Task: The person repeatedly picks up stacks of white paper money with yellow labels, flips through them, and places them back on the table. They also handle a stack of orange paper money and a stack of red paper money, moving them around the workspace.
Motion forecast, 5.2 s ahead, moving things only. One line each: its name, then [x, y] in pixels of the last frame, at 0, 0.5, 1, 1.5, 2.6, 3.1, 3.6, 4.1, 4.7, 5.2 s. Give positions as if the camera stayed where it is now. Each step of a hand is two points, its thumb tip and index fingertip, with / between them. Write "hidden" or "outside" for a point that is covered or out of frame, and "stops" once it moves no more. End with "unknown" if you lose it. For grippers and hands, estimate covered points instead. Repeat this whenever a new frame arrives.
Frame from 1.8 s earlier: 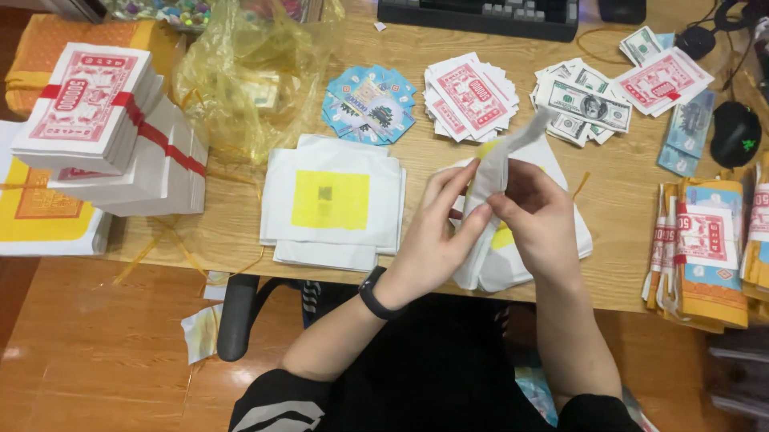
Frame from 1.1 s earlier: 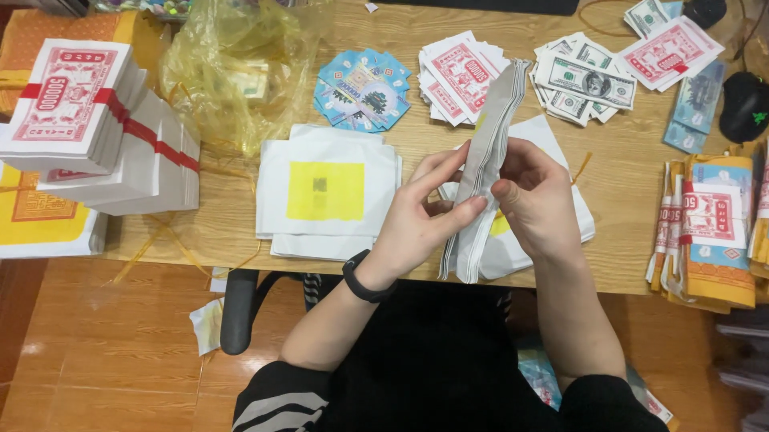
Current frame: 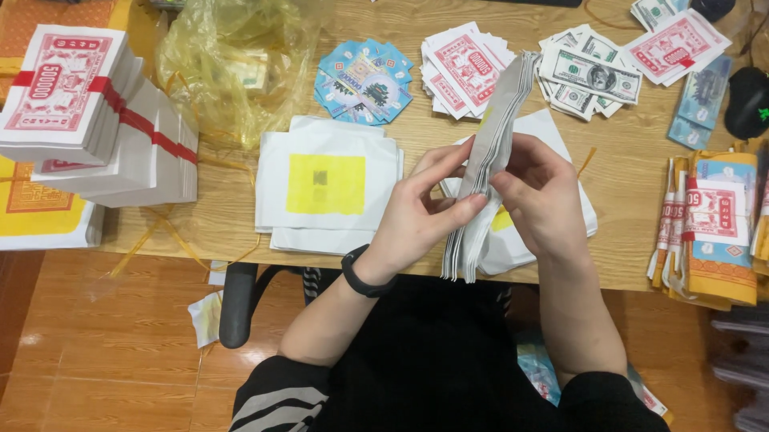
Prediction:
white joss paper stack with yellow square: [488, 170] [494, 169] [495, 171] [483, 168] [471, 194] [330, 198] [324, 181] [329, 181] [336, 182] [336, 182]
left hand: [482, 202]/[474, 140] [478, 201]/[476, 145] [473, 193]/[475, 144] [455, 181]/[460, 139] [310, 170]/[289, 133] [289, 166]/[291, 168] [275, 173]/[262, 156] [321, 171]/[316, 168] [510, 272]/[525, 239] [520, 251]/[514, 220]
right hand: [481, 174]/[490, 138] [478, 188]/[495, 143] [481, 185]/[497, 143] [485, 185]/[492, 154] [523, 191]/[523, 146] [401, 178]/[388, 149] [389, 145]/[386, 120] [394, 179]/[393, 157] [580, 205]/[571, 197] [596, 177]/[574, 183]

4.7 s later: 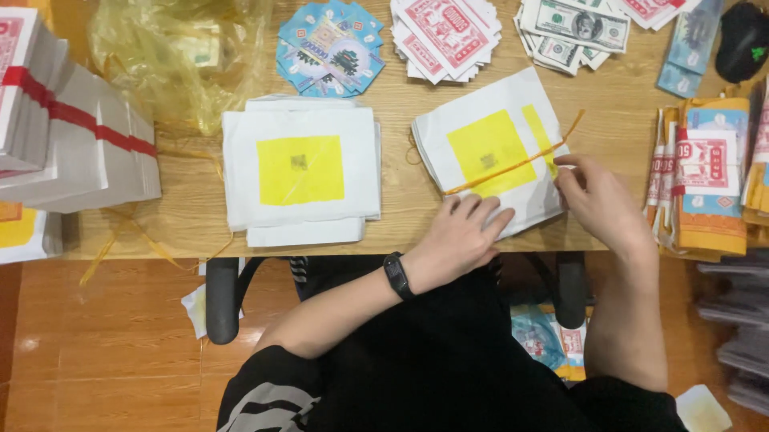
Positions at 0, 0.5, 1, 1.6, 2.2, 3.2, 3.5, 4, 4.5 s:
white joss paper stack with yellow square: [493, 154] [501, 165] [504, 162] [583, 185] [467, 129] [481, 168] [482, 167] [481, 167] [474, 171]
left hand: [495, 249]/[509, 214] [504, 228]/[497, 195] [484, 209]/[485, 193] [501, 229]/[504, 198] [484, 173]/[474, 102] [482, 185]/[468, 116] [482, 184]/[467, 116] [479, 185]/[465, 116] [474, 180]/[459, 118]
right hand: [565, 173]/[555, 165] [580, 143]/[558, 149] [606, 147]/[593, 123] [598, 162]/[584, 163] [478, 146]/[485, 109] [489, 149]/[488, 138] [489, 149]/[486, 138] [491, 149]/[487, 140] [484, 148]/[484, 138]

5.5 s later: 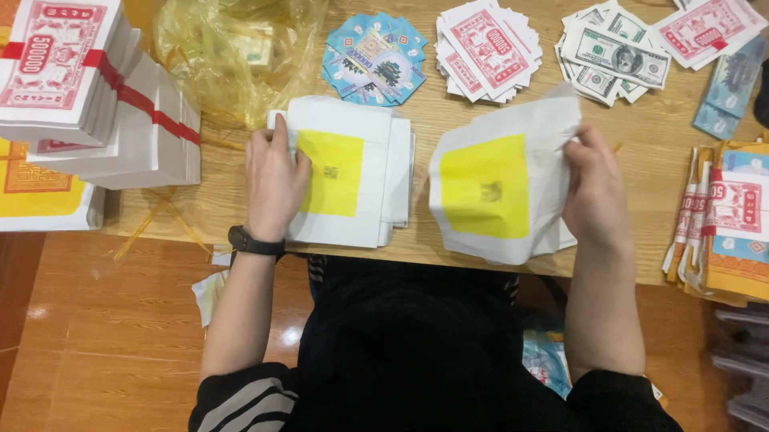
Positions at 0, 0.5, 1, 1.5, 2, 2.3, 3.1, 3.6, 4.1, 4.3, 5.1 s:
white joss paper stack with yellow square: [499, 184] [356, 194] [345, 171] [326, 174] stops
white joss paper stack with yellow square: hidden [541, 172] [541, 172] [541, 172] [543, 176] [545, 178] [546, 166] [553, 160] [583, 127] [578, 146] [562, 169]
left hand: [299, 151]/[278, 111] [308, 159]/[306, 152] [287, 150]/[266, 134] [280, 161]/[248, 131] [498, 211]/[506, 177] [500, 187]/[485, 161] [532, 192]/[542, 159] [544, 170]/[516, 156] [532, 152]/[519, 159] [516, 154]/[506, 156] [537, 204]/[542, 156]
right hand: [569, 150]/[562, 142] [403, 172]/[387, 142] [399, 146]/[409, 112] [384, 197]/[389, 154] [544, 161]/[561, 141] [542, 169]/[562, 145] [564, 172]/[575, 147] [575, 172]/[583, 146] [604, 170]/[637, 128] [608, 186]/[604, 161] [524, 179]/[538, 168]

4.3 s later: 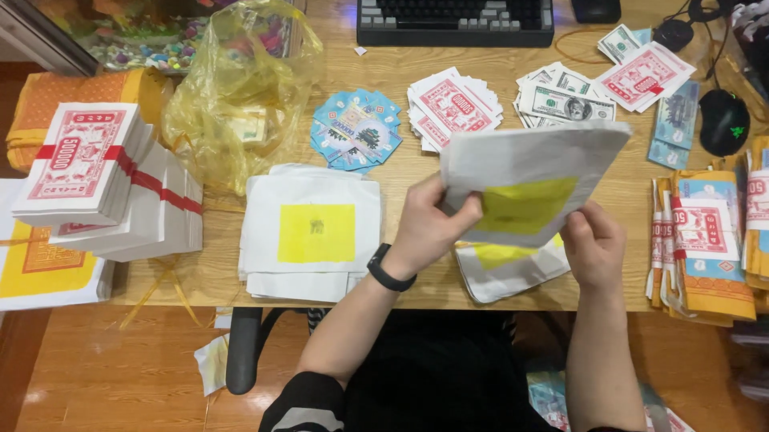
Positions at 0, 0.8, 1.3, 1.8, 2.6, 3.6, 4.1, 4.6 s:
white joss paper stack with yellow square: [529, 186] [512, 207] [480, 208] [485, 210] [484, 214] [486, 218] [484, 218] [436, 238]
left hand: [474, 197]/[466, 200] [495, 239]/[492, 198] [478, 224]/[472, 179] [483, 230]/[463, 174] [485, 239]/[471, 183] [481, 240]/[474, 188] [473, 235]/[469, 186] [364, 213]/[375, 183]
right hand: [570, 217]/[562, 196] [490, 218]/[502, 207] [484, 215]/[488, 189] [483, 210]/[485, 182] [485, 218]/[491, 190] [484, 218]/[493, 191] [491, 218]/[495, 201] [475, 238]/[479, 225]

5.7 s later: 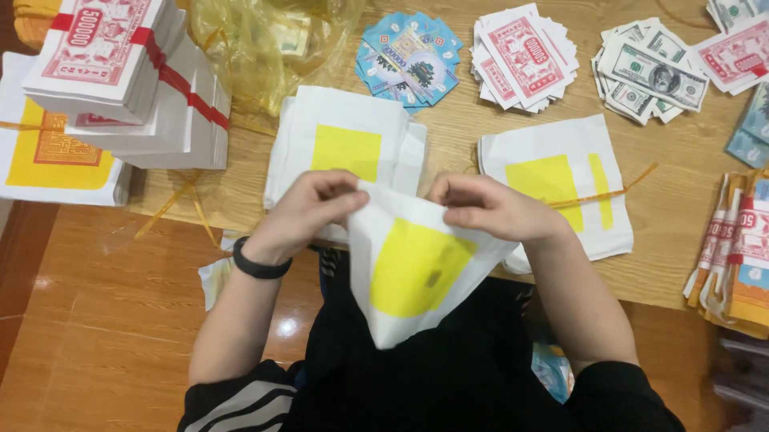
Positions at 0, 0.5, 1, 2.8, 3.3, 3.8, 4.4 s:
white joss paper stack with yellow square: [418, 262] [343, 155] stops
left hand: [359, 193]/[368, 184] [276, 109]/[274, 104] [326, 136]/[319, 109] [368, 162]/[357, 124] [368, 164]/[359, 124] [371, 162]/[354, 121] [527, 283]/[547, 253]
right hand: [441, 217]/[431, 208] [408, 136]/[409, 106] [480, 111]/[486, 94] unknown

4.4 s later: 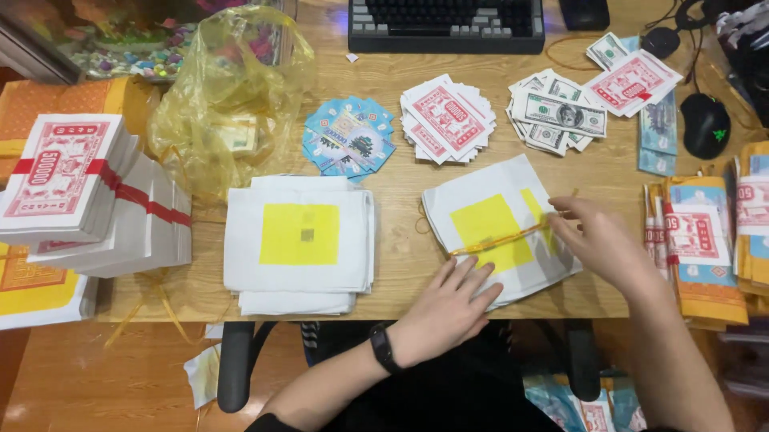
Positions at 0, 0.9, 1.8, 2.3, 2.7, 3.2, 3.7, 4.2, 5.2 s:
white joss paper stack with yellow square: [495, 234] [495, 234] [495, 234] [495, 234] [492, 234] [495, 234] [541, 272] [523, 208] [483, 244]
left hand: [488, 318]/[498, 287] [499, 309]/[494, 282] [478, 295]/[483, 269] [478, 292]/[484, 266] [479, 293]/[483, 268] [482, 292]/[483, 266] [509, 316]/[518, 270] [490, 263]/[510, 215] [479, 259]/[467, 198]
right hand: [549, 218]/[548, 202] [556, 250]/[561, 233] [551, 235]/[564, 218] [563, 241]/[571, 217] [526, 241]/[540, 227] [530, 255]/[536, 221] [582, 259]/[578, 239] [525, 279]/[521, 236] [495, 233]/[498, 212]

